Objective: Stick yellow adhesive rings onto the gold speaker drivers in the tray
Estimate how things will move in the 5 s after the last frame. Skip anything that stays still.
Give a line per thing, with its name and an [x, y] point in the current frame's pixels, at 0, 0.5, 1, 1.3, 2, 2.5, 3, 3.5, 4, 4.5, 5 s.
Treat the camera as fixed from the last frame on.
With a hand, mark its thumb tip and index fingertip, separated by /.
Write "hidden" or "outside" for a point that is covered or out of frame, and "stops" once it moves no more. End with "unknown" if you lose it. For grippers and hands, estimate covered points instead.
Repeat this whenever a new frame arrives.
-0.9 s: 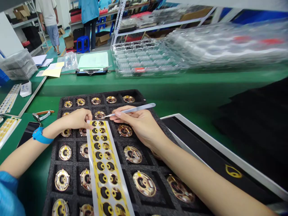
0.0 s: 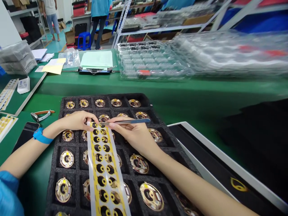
metal tweezers: [126, 122] [125, 122] [124, 121] [125, 121] [120, 111] [115, 108] [110, 109] stops
sheet of yellow adhesive rings: [104, 168] [103, 168] [104, 168] [105, 169] [105, 168] [111, 161] stops
yellow adhesive ring: [95, 125] [95, 125] [95, 125] [95, 126] [92, 118] [90, 116] [87, 120] stops
left hand: [93, 131]/[97, 126] [94, 128]/[96, 123] [93, 129]/[96, 125] [97, 147]/[100, 132] [90, 135]/[93, 126] [89, 142]/[95, 137] [77, 125]/[86, 124] [77, 128]/[87, 125] stops
right hand: [107, 124]/[107, 123] [107, 124]/[108, 123] [108, 123]/[107, 122] [107, 124]/[107, 123] [105, 113]/[106, 112] [102, 109]/[104, 110] [96, 112]/[98, 113] stops

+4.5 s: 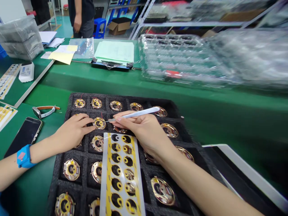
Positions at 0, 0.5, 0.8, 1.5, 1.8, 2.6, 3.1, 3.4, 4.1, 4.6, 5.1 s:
metal tweezers: [133, 115] [133, 114] [132, 115] [132, 115] [133, 115] [132, 114] [133, 115] [133, 115] [132, 118] [145, 120] [147, 118]
left hand: [83, 130]/[95, 128] [84, 131]/[96, 128] [84, 131]/[96, 128] [83, 131]/[96, 128] [82, 131]/[96, 128] [83, 131]/[96, 128] [83, 131]/[96, 128] [84, 131]/[97, 128] [93, 135]/[101, 128] [96, 140]/[103, 129] [93, 139]/[100, 128]
right hand: [113, 117]/[115, 118] [114, 118]/[115, 118] [113, 118]/[114, 118] [111, 118]/[114, 119] [113, 118]/[114, 118] [112, 118]/[114, 119] [110, 118]/[114, 120] [110, 118]/[113, 120] [108, 120]/[110, 122] [119, 117]/[118, 119] [124, 116]/[123, 118]

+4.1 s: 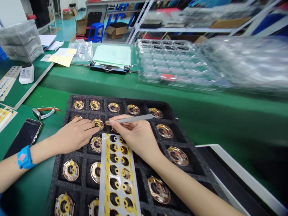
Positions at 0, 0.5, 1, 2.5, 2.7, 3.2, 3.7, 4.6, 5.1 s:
metal tweezers: [130, 119] [142, 121] [143, 119] [145, 118] [145, 139] [132, 173] [131, 165] [152, 147] [170, 150]
sheet of yellow adhesive rings: [120, 176] [120, 176] [120, 176] [119, 186] [122, 190] stops
left hand: [92, 136]/[100, 129] [95, 141]/[101, 130] [92, 140]/[99, 129] outside/[142, 211] outside/[129, 191] [89, 157]/[91, 148] [90, 165]/[94, 158] [90, 161]/[92, 151] [95, 159]/[97, 154]
right hand: [106, 121]/[109, 124] [116, 119]/[116, 120] [121, 117]/[120, 119] [122, 113]/[120, 114] [116, 135]/[114, 136] [109, 162]/[104, 163] [109, 154]/[103, 157] [125, 137]/[123, 139] [139, 144]/[138, 142]

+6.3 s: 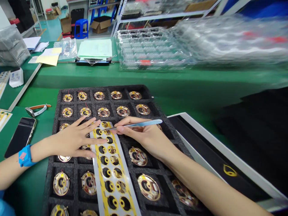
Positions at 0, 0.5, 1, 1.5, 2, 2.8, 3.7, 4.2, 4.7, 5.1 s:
metal tweezers: [133, 125] [136, 119] [118, 126] [117, 127] [118, 129] [117, 125] [116, 124] [116, 126] [133, 124] [133, 122]
yellow adhesive ring: [99, 131] [104, 126] [84, 131] stops
right hand: [115, 128]/[116, 129] [119, 120]/[120, 122] [97, 125]/[101, 130] [98, 126]/[101, 132] [98, 127]/[101, 133] [98, 125]/[100, 130] [96, 124]/[99, 131] [96, 126]/[99, 132] [107, 120]/[107, 124] [108, 118]/[109, 124]

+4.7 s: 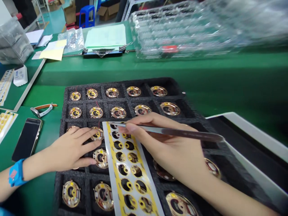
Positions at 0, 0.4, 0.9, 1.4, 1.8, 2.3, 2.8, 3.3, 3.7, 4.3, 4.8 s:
metal tweezers: [164, 131] [164, 128] [163, 129] [186, 167] [147, 209] [141, 204] [160, 193] [214, 168] [190, 158] [191, 154] [200, 165]
sheet of yellow adhesive rings: [130, 169] [130, 169] [130, 169] [130, 169] [130, 169] [130, 169] [130, 169] [130, 169] [137, 180] stops
yellow adhesive ring: hidden hidden hidden hidden hidden hidden hidden [125, 148] [125, 148] [126, 148] [125, 159]
left hand: [98, 163]/[99, 143] [96, 164]/[99, 141] [98, 166]/[99, 142] outside outside [92, 172]/[94, 165] [98, 189]/[98, 169] [105, 189]/[107, 166] [118, 177]/[134, 154] [118, 176]/[132, 154] [99, 153]/[104, 138]
right hand: [126, 124]/[126, 129] [126, 122]/[128, 129] [126, 123]/[128, 131] [129, 148]/[128, 153] [122, 186]/[110, 188] [117, 184]/[107, 183] [131, 170]/[122, 171] [150, 153]/[146, 151] [151, 152]/[146, 150] [154, 150]/[149, 148] [162, 156]/[158, 154]

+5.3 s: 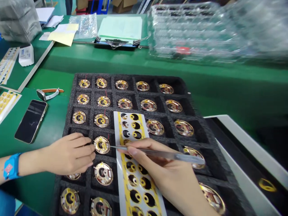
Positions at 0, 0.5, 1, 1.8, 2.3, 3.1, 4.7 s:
metal tweezers: [155, 153] [157, 153] [158, 150] [156, 149] [156, 153] [192, 157] [248, 135]
left hand: [93, 162]/[94, 157] [93, 162]/[95, 157] [94, 162]/[96, 156] [95, 164]/[98, 154] [96, 168]/[100, 156] [95, 178]/[102, 153] outside
right hand: [126, 146]/[125, 150] [126, 146]/[124, 149] [126, 145]/[123, 148] [124, 144]/[120, 147] [123, 145]/[121, 151] [144, 140]/[141, 144] [200, 131]/[169, 125]

